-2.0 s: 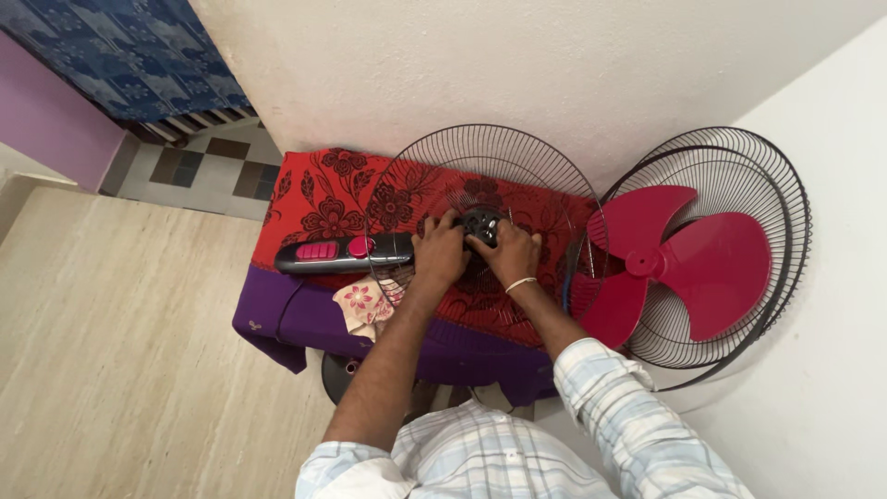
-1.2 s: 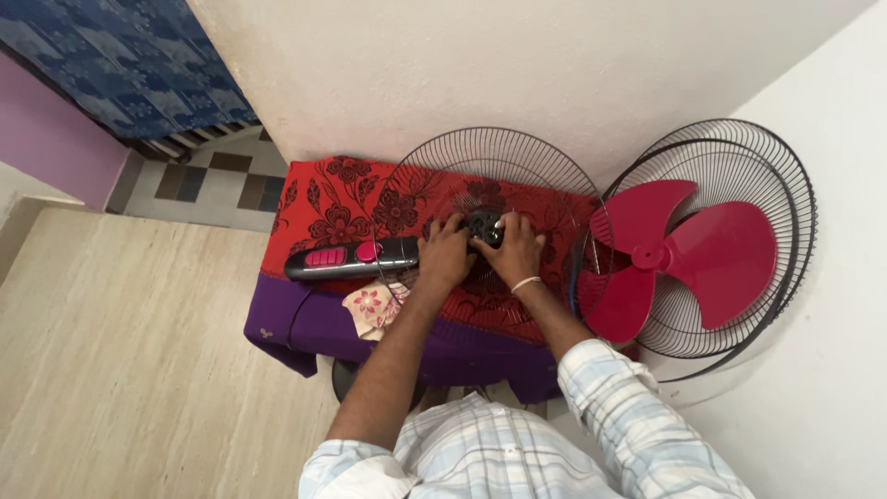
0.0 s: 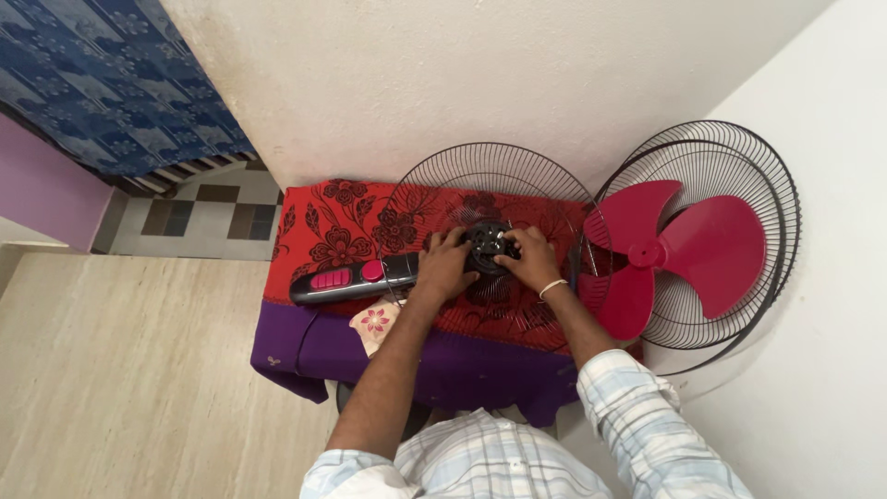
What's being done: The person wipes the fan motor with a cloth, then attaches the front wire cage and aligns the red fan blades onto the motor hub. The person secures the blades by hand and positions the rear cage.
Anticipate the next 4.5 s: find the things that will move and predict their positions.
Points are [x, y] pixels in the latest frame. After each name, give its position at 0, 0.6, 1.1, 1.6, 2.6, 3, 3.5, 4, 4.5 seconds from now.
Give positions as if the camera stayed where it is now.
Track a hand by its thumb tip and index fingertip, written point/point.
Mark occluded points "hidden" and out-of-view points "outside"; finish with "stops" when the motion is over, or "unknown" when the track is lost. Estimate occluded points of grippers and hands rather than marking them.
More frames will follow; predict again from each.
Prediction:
right hand: [494, 261]/[506, 238] [484, 257]/[508, 233] [486, 258]/[510, 245] [488, 265]/[494, 229] [478, 256]/[500, 233] [474, 248]/[506, 235] [474, 236]/[503, 235] [485, 266]/[488, 234] [479, 264]/[500, 238]

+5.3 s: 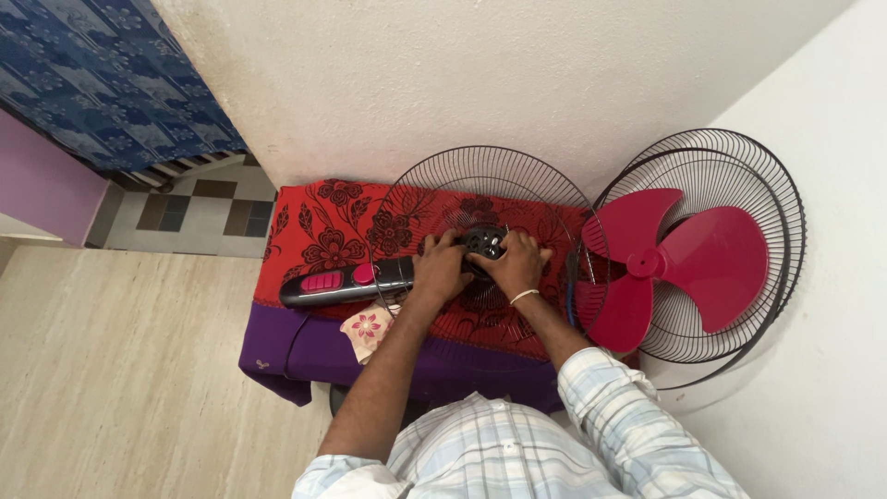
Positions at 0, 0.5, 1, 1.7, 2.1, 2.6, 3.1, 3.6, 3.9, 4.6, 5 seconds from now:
red three-blade fan propeller: [644, 263] [644, 263] [644, 263] [637, 274] [628, 266] [651, 237] [731, 196] [582, 207] [536, 227] [569, 227] [584, 235]
left hand: [467, 283]/[465, 253] [471, 274]/[480, 245] [480, 280]/[481, 250] [492, 292]/[488, 279] [491, 293]/[490, 279] [491, 289]/[487, 277] [500, 257]/[495, 247] [512, 235]/[530, 210] [523, 248]/[516, 227] [562, 268]/[562, 214] [576, 293]/[585, 259]
right hand: [469, 259]/[500, 246] [477, 260]/[498, 237] [710, 307]/[723, 300] [627, 322]/[645, 291] [613, 314]/[617, 295] [638, 297]/[637, 293] [715, 291]/[719, 302] [618, 285]/[638, 274] [567, 288]/[582, 255] [563, 255]/[564, 215] [620, 252]/[579, 232]

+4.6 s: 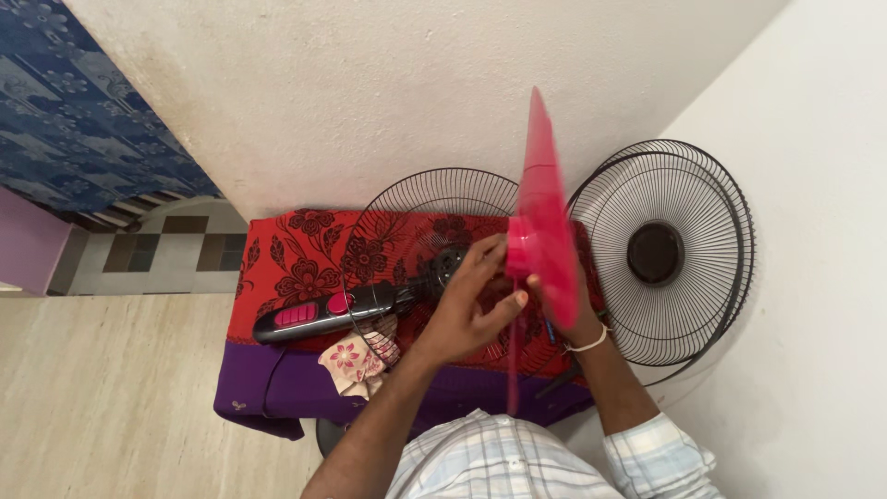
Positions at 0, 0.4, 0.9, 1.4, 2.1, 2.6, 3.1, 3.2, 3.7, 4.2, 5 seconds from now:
red three-blade fan propeller: [534, 247] [547, 255] [556, 273] [578, 291] [549, 312] [496, 332] [446, 303] [458, 310] [591, 282] [526, 263] [474, 254]
left hand: [522, 294]/[518, 239] [538, 318]/[546, 282] [550, 324]/[545, 286] [572, 351]/[576, 303] [535, 389]/[538, 330] [459, 414]/[470, 335] [422, 370]/[430, 327] [438, 366]/[445, 328] [579, 379]/[567, 296] [536, 354]/[528, 300] [475, 317]/[475, 276]
right hand: [529, 276]/[530, 235] [588, 266]/[546, 250] [591, 280]/[558, 245] [613, 296]/[578, 260] [626, 334]/[611, 292] [504, 344]/[503, 318] [450, 330]/[469, 322] [460, 336]/[483, 317] [597, 297]/[590, 286] [528, 267]/[542, 263] [450, 253]/[494, 256]

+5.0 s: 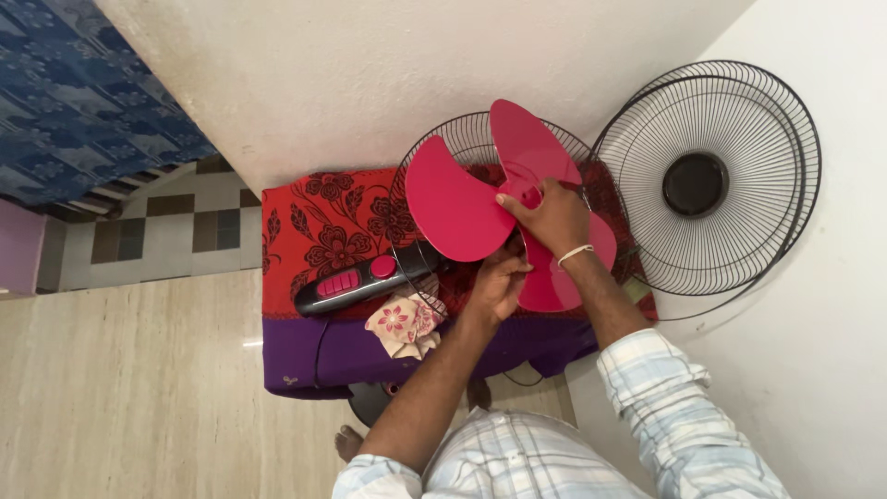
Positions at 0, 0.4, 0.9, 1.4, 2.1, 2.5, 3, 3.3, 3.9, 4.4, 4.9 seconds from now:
left hand: [526, 265]/[519, 224] [527, 269]/[516, 227] [530, 270]/[518, 223] [529, 266]/[519, 223] [532, 261]/[535, 231] [531, 259]/[526, 236] [530, 260]/[514, 221] [528, 259]/[515, 219] [532, 257]/[520, 218] [526, 253]/[522, 227] [508, 226]/[512, 221]
right hand: [499, 201]/[541, 200] [496, 206]/[541, 188] [495, 211]/[540, 197] [496, 206]/[540, 196] [494, 207]/[535, 187] [494, 209]/[527, 177] [492, 203]/[529, 186] stops

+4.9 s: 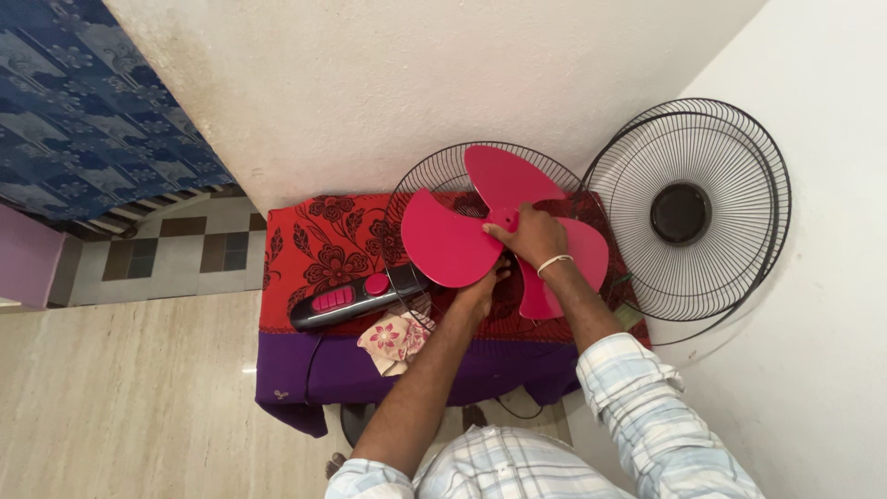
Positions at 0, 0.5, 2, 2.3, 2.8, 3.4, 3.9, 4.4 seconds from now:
red three-blade fan propeller: [504, 222] [501, 225] [504, 226] [503, 228] [510, 204] [550, 177] [556, 187] [542, 187]
left hand: [500, 252]/[503, 248] [509, 305]/[514, 290] [497, 247]/[499, 202] [496, 267]/[504, 209] [498, 295]/[505, 286] [520, 257]/[515, 212] [543, 256]/[549, 206] [535, 253]/[535, 201]
right hand: [484, 230]/[522, 217] [480, 236]/[523, 217] [499, 240]/[521, 221] [495, 243]/[514, 224] [495, 218]/[525, 203] [592, 175]/[564, 181] [606, 184]/[563, 176] [566, 181]/[560, 175]

